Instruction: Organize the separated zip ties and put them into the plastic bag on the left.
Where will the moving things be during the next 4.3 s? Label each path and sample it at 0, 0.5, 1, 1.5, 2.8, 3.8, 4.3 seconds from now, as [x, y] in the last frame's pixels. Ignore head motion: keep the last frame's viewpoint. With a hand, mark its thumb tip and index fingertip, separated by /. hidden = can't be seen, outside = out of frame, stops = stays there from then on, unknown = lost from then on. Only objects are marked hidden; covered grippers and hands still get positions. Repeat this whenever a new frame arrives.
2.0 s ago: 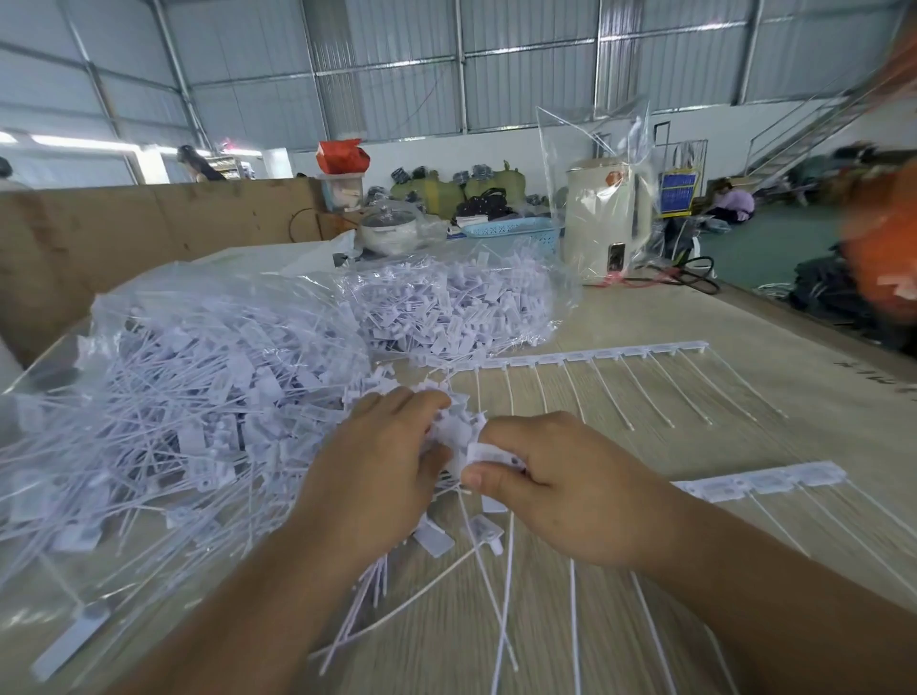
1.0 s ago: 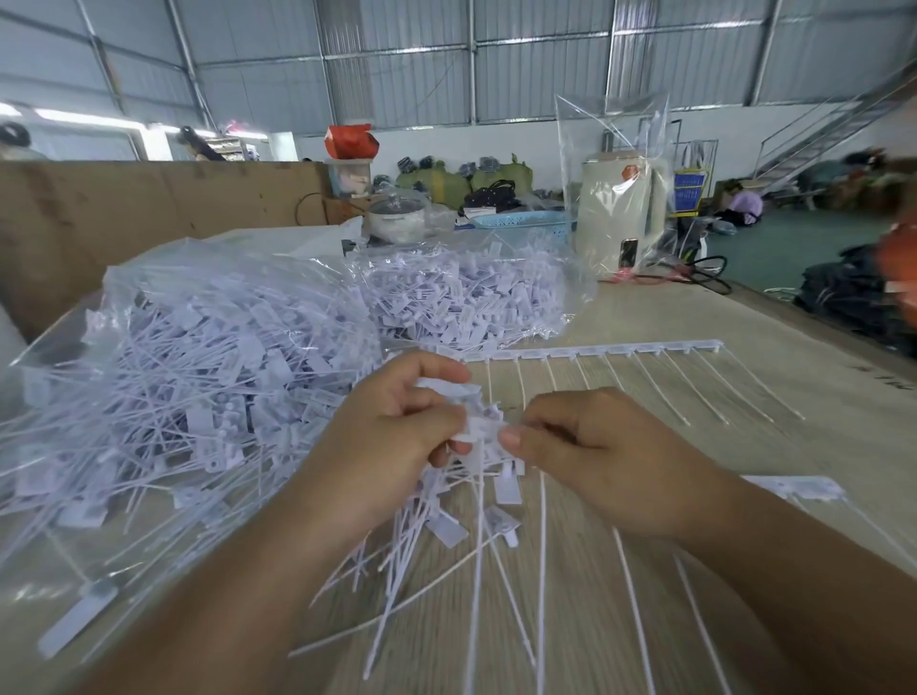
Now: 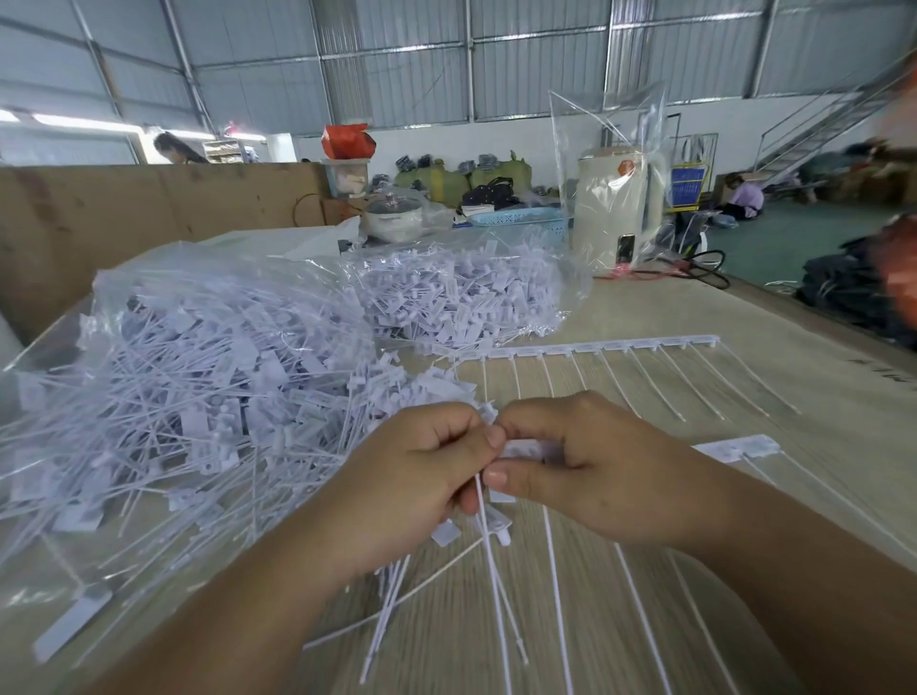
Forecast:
strip of white zip ties: [602, 453] [614, 457] [617, 453] [616, 455] [645, 473] [623, 457] [586, 454]
white zip tie: hidden [474, 474] [475, 461] [478, 455] hidden hidden hidden
left hand: [500, 426]/[488, 480] [490, 408]/[482, 470] [481, 392]/[489, 455] [479, 383]/[484, 443] [445, 439]/[470, 366] [502, 406]/[506, 434] [498, 425]/[473, 462]
right hand: [481, 470]/[492, 475] [475, 451]/[493, 452] [470, 436]/[523, 451] [473, 421]/[501, 439] [467, 461]/[504, 477] [468, 435]/[476, 346] [479, 467]/[527, 476]

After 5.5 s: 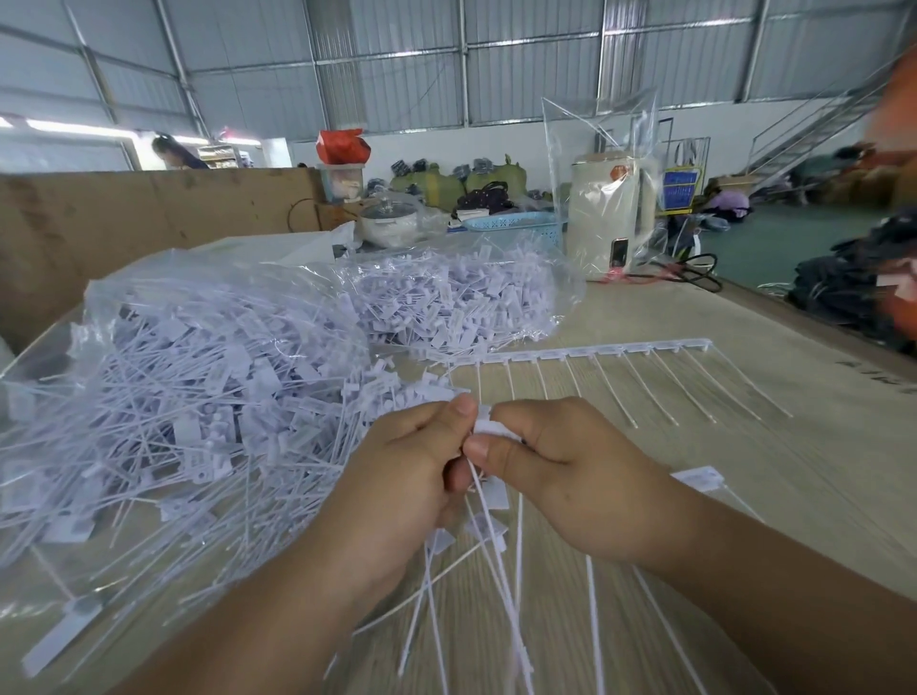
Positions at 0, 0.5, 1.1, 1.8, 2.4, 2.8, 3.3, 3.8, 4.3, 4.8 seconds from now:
strip of white zip ties: [587, 456] [587, 447] [582, 465] [539, 444] [523, 460] [517, 426] [510, 416] [512, 417] [516, 403] [504, 438]
white zip tie: [474, 473] [468, 450] [472, 505] [430, 439] [428, 456] [431, 417] [428, 409] [463, 443] [464, 437] [401, 413]
white zip tie: hidden hidden hidden hidden hidden hidden hidden [470, 458] [474, 459] [424, 440]
left hand: [476, 396]/[485, 462] [467, 381]/[477, 435] [504, 433]/[478, 466] [492, 468]/[480, 469] [492, 469]/[491, 482] [477, 419]/[491, 429] [476, 398]/[491, 406] [473, 414]/[487, 427] [468, 403]/[490, 408] [445, 407]/[430, 400]
right hand: [467, 437]/[472, 471] [474, 415]/[465, 456] [457, 464]/[458, 397] [484, 463]/[506, 468] [474, 481]/[524, 496] [477, 437]/[488, 473] [478, 419]/[498, 448] [481, 428]/[488, 460] [492, 411]/[512, 445] [474, 447]/[511, 469]

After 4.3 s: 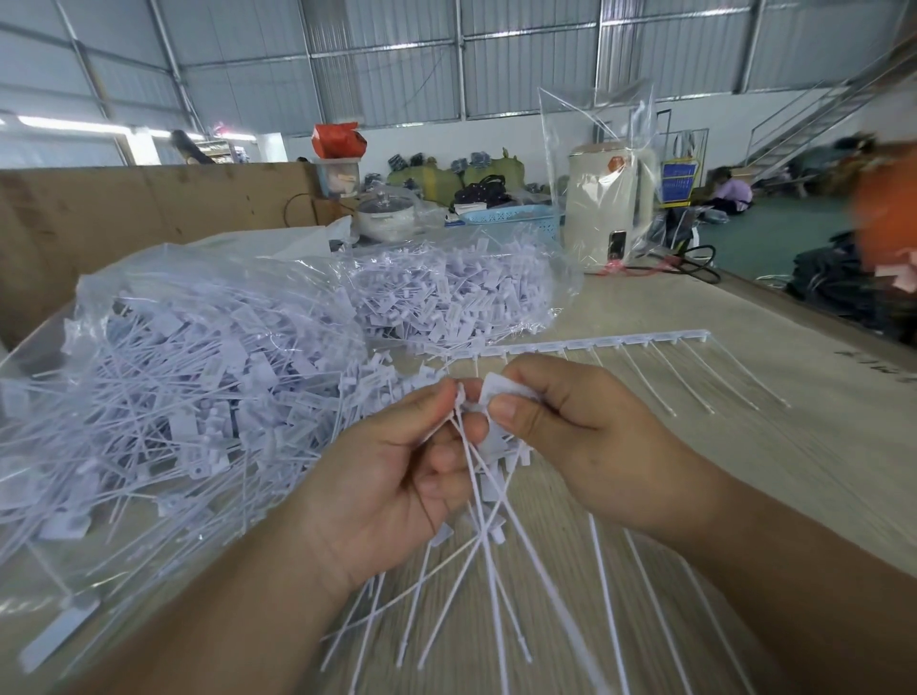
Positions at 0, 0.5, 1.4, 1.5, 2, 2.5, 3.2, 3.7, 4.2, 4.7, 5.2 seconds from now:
strip of white zip ties: [513, 393] [502, 428] [507, 424] [509, 426] [512, 447] [510, 443] [515, 434] [512, 419] stops
white zip tie: [461, 427] [398, 404] hidden hidden hidden hidden hidden hidden hidden hidden hidden
white zip tie: [471, 449] [422, 431] hidden hidden hidden hidden hidden hidden hidden hidden hidden
white zip tie: hidden hidden hidden hidden hidden hidden [460, 460] [468, 443] [451, 439] [442, 428] [441, 435]
left hand: [465, 393]/[487, 398] [442, 398]/[427, 391] [481, 486]/[477, 436] [484, 507]/[489, 448] [492, 416]/[494, 441] [478, 415]/[479, 451] [477, 397]/[477, 473] [467, 375]/[467, 468] [473, 392]/[459, 458] [485, 400]/[454, 447] [479, 411]/[454, 449]
right hand: [489, 401]/[509, 435] [472, 437]/[508, 460] [470, 436]/[481, 435] [470, 436]/[478, 420] [449, 466]/[451, 416] [479, 466]/[491, 467] [476, 450]/[503, 462] [473, 426]/[506, 445] [466, 432]/[516, 460] [464, 426]/[507, 454] [461, 428]/[503, 459]

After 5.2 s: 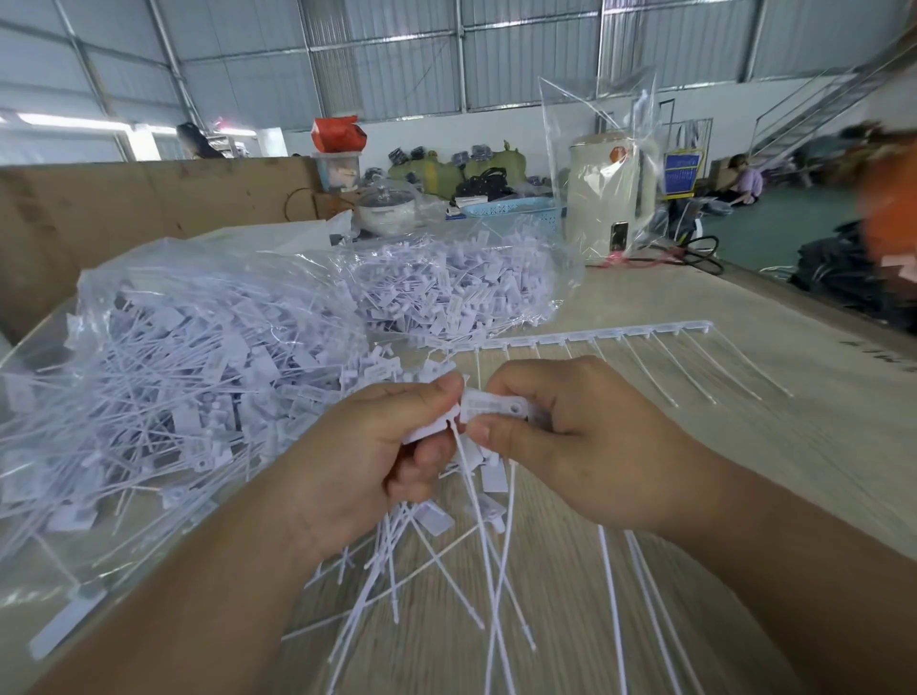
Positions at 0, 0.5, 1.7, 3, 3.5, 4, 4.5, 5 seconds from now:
strip of white zip ties: [510, 408] [504, 419] [517, 399] [513, 443] [504, 418] [500, 398] [504, 410] [509, 414]
white zip tie: [440, 424] [430, 430] [369, 394] hidden hidden hidden hidden hidden
white zip tie: hidden hidden hidden hidden [455, 460] [466, 432] [455, 446] [463, 448]
left hand: [478, 400]/[453, 438] [483, 422]/[449, 430] [419, 415]/[412, 404] [490, 445]/[479, 481] [479, 408]/[488, 446] [466, 380]/[475, 429] [470, 407]/[485, 424] [487, 411]/[492, 428]
right hand: [460, 417]/[502, 447] [458, 431]/[495, 453] [491, 408]/[546, 435] [473, 471]/[518, 485] [471, 433]/[523, 459] [468, 410]/[499, 443] [469, 420]/[522, 453] [474, 423]/[527, 454]

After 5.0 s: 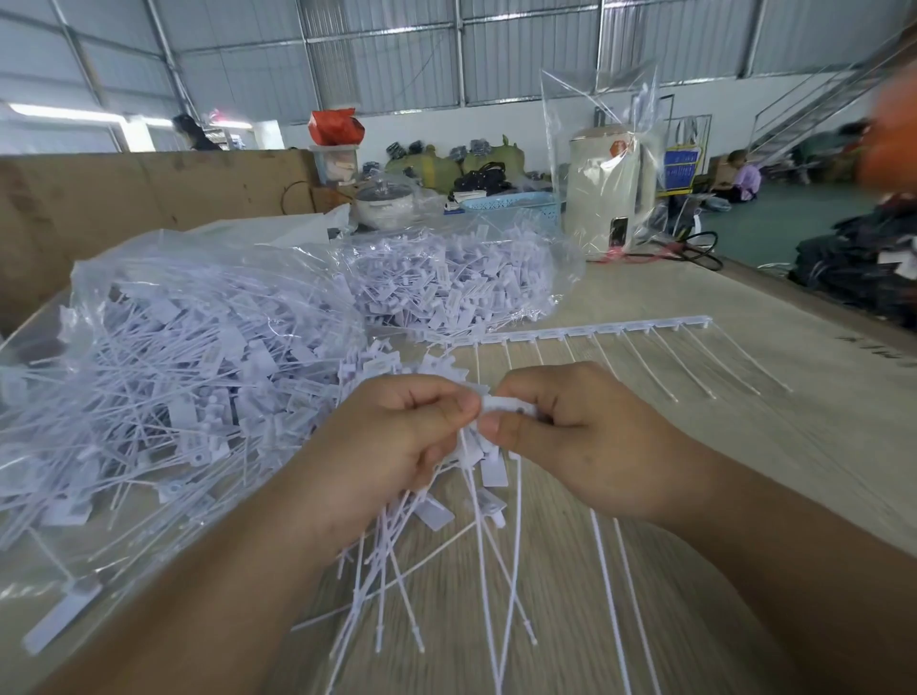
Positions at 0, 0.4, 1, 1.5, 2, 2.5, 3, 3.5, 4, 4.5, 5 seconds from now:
strip of white zip ties: [510, 407] [509, 402] [502, 401] [515, 377] [507, 416] [504, 425] [493, 405] [509, 427] [504, 395] [505, 381] [499, 398]
white zip tie: [464, 441] [458, 438] [453, 435] [462, 436] [361, 380] hidden hidden hidden hidden hidden hidden
white zip tie: hidden hidden hidden hidden hidden hidden hidden hidden [462, 435] [465, 416] [466, 443]
left hand: [488, 404]/[493, 421] [485, 399]/[491, 420] [472, 403]/[465, 422] [479, 405]/[495, 422] [407, 390]/[401, 366] [415, 395]/[419, 346] [461, 373]/[451, 432] [486, 427]/[495, 467] [470, 389]/[476, 429] [466, 376]/[472, 411] [481, 403]/[495, 407]
right hand: [475, 417]/[529, 447] [474, 416]/[539, 440] [478, 415]/[527, 447] [507, 391]/[528, 428] [480, 434]/[492, 438] [474, 440]/[486, 435] [468, 419]/[478, 427] [478, 447]/[514, 472] [480, 403]/[508, 438] [488, 384]/[525, 428] [484, 404]/[523, 443]

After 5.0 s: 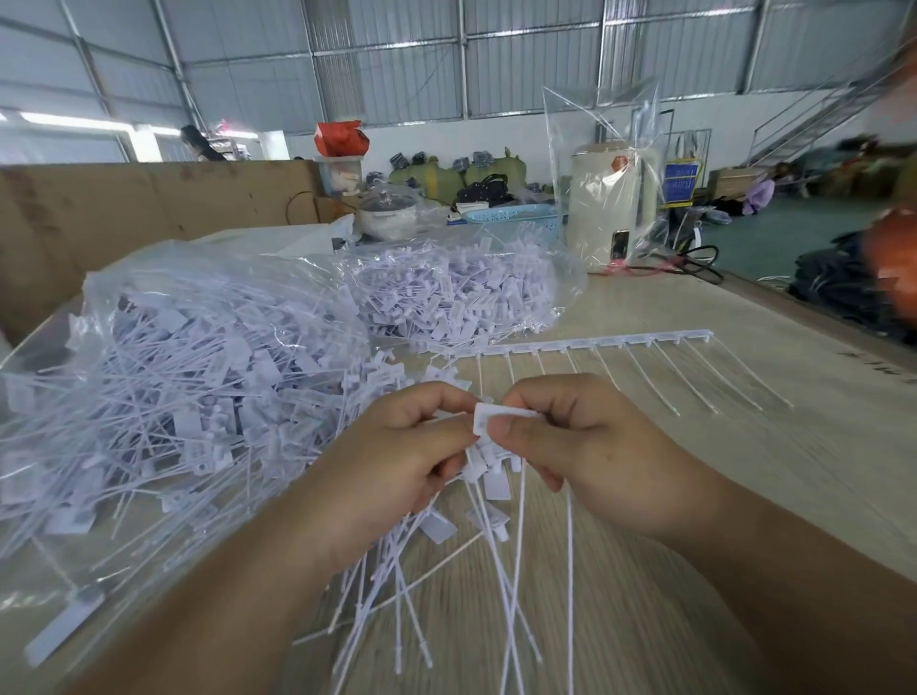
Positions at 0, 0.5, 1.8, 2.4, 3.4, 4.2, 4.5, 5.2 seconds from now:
strip of white zip ties: [504, 414] [504, 423] [506, 435] [502, 438] [498, 431] [503, 396] stops
white zip tie: [470, 459] [435, 429] hidden hidden hidden hidden hidden hidden
white zip tie: hidden hidden hidden hidden [469, 441] [474, 410] stops
left hand: [485, 418]/[500, 422] [463, 430]/[469, 446] [385, 389]/[418, 394] [432, 389]/[441, 390] [481, 403]/[465, 500] [475, 381]/[462, 457] [488, 376]/[443, 453] [475, 374]/[443, 449]
right hand: [489, 420]/[528, 460] [481, 430]/[533, 462] [482, 445]/[515, 472] [477, 448]/[501, 475] [500, 444]/[527, 476] [494, 402]/[523, 448] [497, 407]/[532, 445] [498, 402]/[550, 437]

